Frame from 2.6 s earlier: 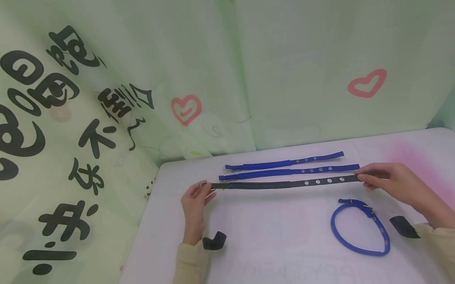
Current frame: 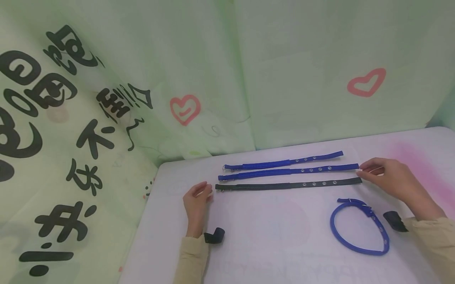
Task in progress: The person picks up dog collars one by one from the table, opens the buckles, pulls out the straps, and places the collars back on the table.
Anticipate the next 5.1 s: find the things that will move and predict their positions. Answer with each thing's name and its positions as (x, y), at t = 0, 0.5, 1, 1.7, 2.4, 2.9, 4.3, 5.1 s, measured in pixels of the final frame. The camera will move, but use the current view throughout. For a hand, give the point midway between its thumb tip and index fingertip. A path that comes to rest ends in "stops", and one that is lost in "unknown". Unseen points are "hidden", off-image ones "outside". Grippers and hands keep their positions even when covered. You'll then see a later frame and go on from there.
blue dog collar: (359, 228) (359, 228) (359, 228) (359, 228) (359, 228) (360, 228) (362, 228) (352, 222)
left hand: (216, 183) (228, 183) (243, 184) (272, 190) (309, 203) (328, 212) (339, 220) (329, 215)
right hand: (361, 172) (361, 178) (362, 184) (365, 196) (367, 204) (368, 207) (367, 205) (355, 199)

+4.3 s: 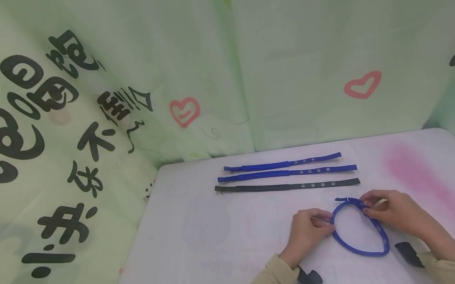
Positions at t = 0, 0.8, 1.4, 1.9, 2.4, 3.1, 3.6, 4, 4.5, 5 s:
blue dog collar: (360, 228) (350, 222) (341, 220) (325, 220) (313, 223) (303, 224) (301, 225) (304, 227) stops
left hand: (337, 220) (328, 215) (318, 212) (305, 204) (301, 201) (292, 202) (292, 202) (292, 204) stops
right hand: (365, 205) (353, 200) (342, 197) (329, 197) (316, 200) (300, 199) (298, 200) (296, 199) (298, 194) (301, 190)

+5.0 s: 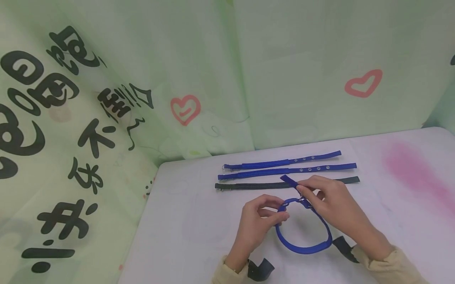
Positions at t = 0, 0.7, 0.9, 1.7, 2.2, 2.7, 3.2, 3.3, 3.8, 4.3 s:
blue dog collar: (304, 226) (300, 222) (299, 222) (296, 220) (292, 219) (287, 216) (288, 213) (288, 213) (289, 214) (292, 216)
left hand: (291, 205) (287, 194) (289, 195) (297, 203) (295, 201) (294, 198) (293, 200) (294, 200) (295, 201) (296, 205)
right hand: (301, 188) (299, 191) (298, 192) stops

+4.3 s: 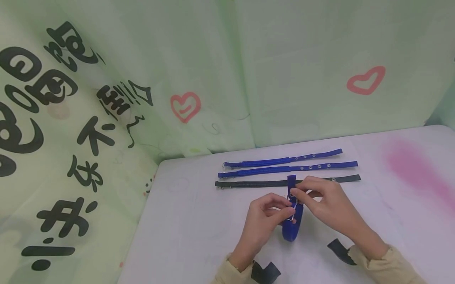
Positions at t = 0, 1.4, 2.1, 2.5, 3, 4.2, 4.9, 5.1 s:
blue dog collar: (292, 215) (298, 216) (299, 216) (297, 214) (297, 216) (300, 222) (306, 228) (308, 231)
left hand: (297, 204) (283, 194) (279, 192) (271, 189) (267, 187) (265, 187) stops
right hand: (295, 192) (302, 190) (305, 194) (313, 193) (318, 194) (329, 195) (340, 186) (327, 188)

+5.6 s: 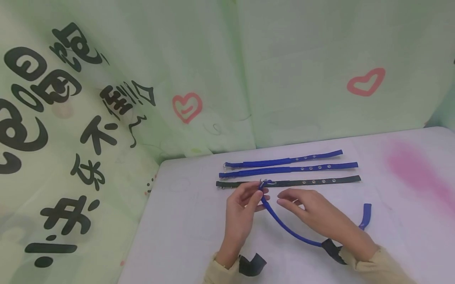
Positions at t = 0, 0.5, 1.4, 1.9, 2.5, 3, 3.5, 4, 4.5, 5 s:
blue dog collar: (312, 242) (316, 240) (291, 240) (296, 230) (291, 214) (282, 204) (276, 200) (276, 197) (279, 196) (282, 195)
left hand: (267, 186) (267, 186) (253, 182) (244, 181) (228, 179) (218, 180) (213, 183) (209, 186) (212, 189) (216, 189)
right hand: (281, 199) (274, 209) (275, 217) (286, 222) (307, 218) (324, 213) (338, 208) (352, 198) (355, 194) (355, 192)

